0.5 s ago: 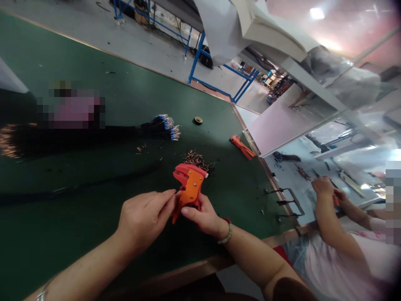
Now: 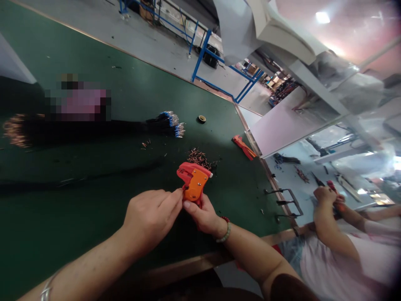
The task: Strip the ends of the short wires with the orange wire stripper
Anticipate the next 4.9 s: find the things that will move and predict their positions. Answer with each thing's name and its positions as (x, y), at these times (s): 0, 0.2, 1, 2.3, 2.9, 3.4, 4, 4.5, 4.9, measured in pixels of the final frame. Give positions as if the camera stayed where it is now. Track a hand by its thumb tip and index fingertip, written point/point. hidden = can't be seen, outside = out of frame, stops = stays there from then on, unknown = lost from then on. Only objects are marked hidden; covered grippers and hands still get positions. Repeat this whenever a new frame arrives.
left hand: (181, 197)/(181, 194) (183, 199)/(183, 195) (182, 198)/(184, 196) (168, 184)/(171, 182) (173, 187)/(174, 185) (175, 188)/(176, 191) (175, 190)/(173, 193) (174, 187)/(174, 184) (172, 185)/(174, 179)
right hand: (182, 203)/(178, 197) (183, 202)/(178, 201) (182, 201)/(185, 210) (199, 199)/(185, 192) (197, 200)/(185, 204) (194, 206)/(189, 212) (191, 208)/(194, 216) (191, 202)/(198, 211) (191, 199)/(197, 206)

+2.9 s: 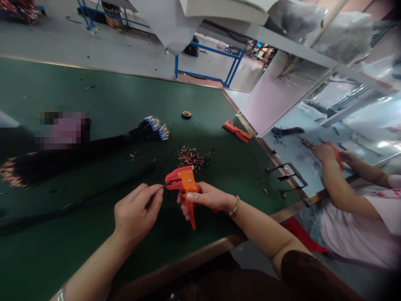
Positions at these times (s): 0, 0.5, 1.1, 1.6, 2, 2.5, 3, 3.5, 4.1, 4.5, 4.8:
orange and red wire stripper: (187, 182) (187, 185) (186, 187) (189, 183) (190, 181) (194, 180) (186, 190) (192, 172) (192, 176) (193, 180) (192, 180)
short black wire: (165, 186) (166, 188) (165, 190) (165, 184) (165, 180) (158, 178) (151, 174) (156, 177) (161, 180) (161, 180) (164, 180)
left hand: (161, 190)/(163, 188) (162, 191)/(165, 193) (163, 192)/(164, 195) (162, 190)/(163, 187) (160, 188)/(163, 181) (153, 183)/(154, 181) (146, 179)/(147, 177) (173, 183)/(172, 185) (159, 183)/(157, 182) (155, 184)/(157, 183) (156, 185)/(159, 184)
right hand: (186, 197)/(179, 203) (184, 203)/(185, 209) (182, 206)/(190, 212) (180, 201)/(193, 207) (180, 198)/(191, 202) (190, 194)/(186, 190) (184, 203)/(184, 199) (187, 188)/(187, 187) (190, 190)/(184, 183) (193, 199)/(183, 200) (188, 198)/(181, 199)

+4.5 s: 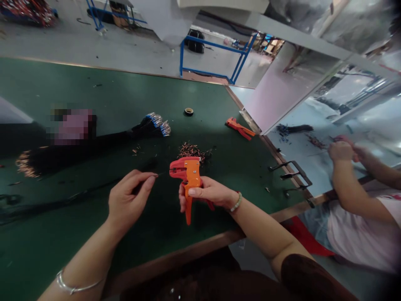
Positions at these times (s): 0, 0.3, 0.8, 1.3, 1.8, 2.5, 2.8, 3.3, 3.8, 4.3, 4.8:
orange and red wire stripper: (191, 175) (190, 175) (187, 177) (186, 179) (186, 181) (186, 183) (186, 182) (191, 180) (200, 171) (187, 176) (184, 180)
short black wire: (160, 174) (163, 174) (165, 178) (165, 180) (166, 182) (164, 184) (165, 183) (167, 182) (165, 176) (156, 171) (154, 167)
left hand: (153, 178)/(156, 177) (155, 179)/(158, 178) (157, 182)/(161, 182) (159, 183)/(163, 183) (161, 185)/(164, 186) (161, 186)/(163, 188) (160, 186)/(163, 188) (160, 186)/(164, 185) (157, 182)/(160, 181) (152, 178)/(154, 179) (151, 177)/(153, 177)
right hand: (189, 193)/(180, 194) (185, 193)/(179, 193) (182, 197)/(178, 197) (181, 198)/(178, 199) (179, 200)/(181, 205) (175, 209)/(181, 207) (174, 205)/(184, 204) (174, 199)/(181, 200) (186, 190)/(185, 183) (184, 193)/(180, 186) (182, 205)/(179, 193)

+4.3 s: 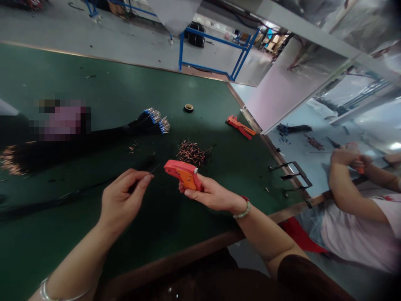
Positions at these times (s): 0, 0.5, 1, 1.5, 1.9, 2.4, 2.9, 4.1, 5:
orange and red wire stripper: (187, 176) (184, 180) (187, 166) (184, 170) (183, 172) (182, 174) (181, 175) (179, 178) (181, 179)
short black wire: (154, 170) (152, 166) (153, 165) (156, 171) (158, 174) (158, 173) (157, 172) (154, 175) (157, 180)
left hand: (150, 178)/(152, 179) (149, 176)/(151, 177) (147, 176)/(151, 170) (147, 179)/(153, 176) (150, 181)/(156, 176) (147, 180)/(155, 173) (145, 181)/(154, 173) (147, 180)/(151, 176) (151, 184)/(155, 184)
right hand: (184, 194)/(179, 186) (182, 207)/(179, 193) (188, 184)/(181, 186) (190, 184)/(180, 195) (187, 189)/(181, 199) (186, 193)/(182, 201) (183, 194)/(184, 203) (186, 201)/(174, 205) (193, 200)/(174, 206)

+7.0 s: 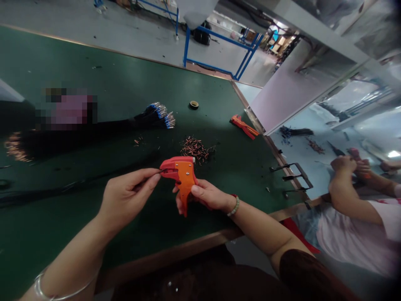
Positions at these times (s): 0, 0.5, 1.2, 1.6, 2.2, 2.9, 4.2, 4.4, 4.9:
orange and red wire stripper: (184, 174) (194, 170) (190, 173) (189, 175) (190, 176) (191, 180) (200, 164) (200, 164) (222, 147)
short black wire: (163, 171) (166, 170) (169, 174) (168, 174) (169, 178) (168, 182) (180, 186) (181, 186) (177, 182)
left hand: (158, 177)/(160, 174) (155, 175)/(161, 172) (157, 182)/(165, 176) (157, 182)/(164, 177) (159, 186)/(166, 182) (160, 185)/(166, 185) (174, 190)/(176, 186) (176, 191)/(178, 187) (170, 186)/(173, 185)
right hand: (192, 187)/(176, 192) (198, 191)/(185, 192) (198, 191)/(182, 197) (196, 194)/(181, 198) (195, 200)/(186, 200) (191, 201)/(191, 205) (185, 188)/(186, 182) (184, 186)/(186, 182) (205, 158)/(205, 158)

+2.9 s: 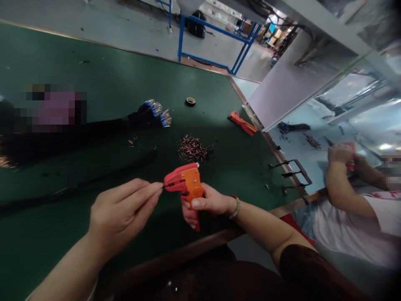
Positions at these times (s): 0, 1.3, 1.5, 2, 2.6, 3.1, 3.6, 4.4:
orange and red wire stripper: (190, 182) (199, 164) (199, 165) (222, 146) (202, 161) (193, 175) (190, 178) (186, 178)
short black wire: (165, 186) (179, 188) (180, 188) (176, 184) (173, 179) (169, 176) (169, 181) (167, 181)
left hand: (157, 189)/(164, 189) (173, 193)/(175, 189) (174, 194)/(177, 189) (168, 189)/(171, 187) (165, 185)/(169, 182) (161, 183)/(166, 179) (163, 186)/(168, 186) (162, 184)/(165, 184)
right hand: (191, 205)/(190, 208) (184, 191)/(185, 183) (183, 188)/(185, 184) (204, 158)/(204, 158) (188, 181)/(190, 177) (195, 192)/(187, 198) (193, 196)/(186, 203) (183, 195)/(186, 203)

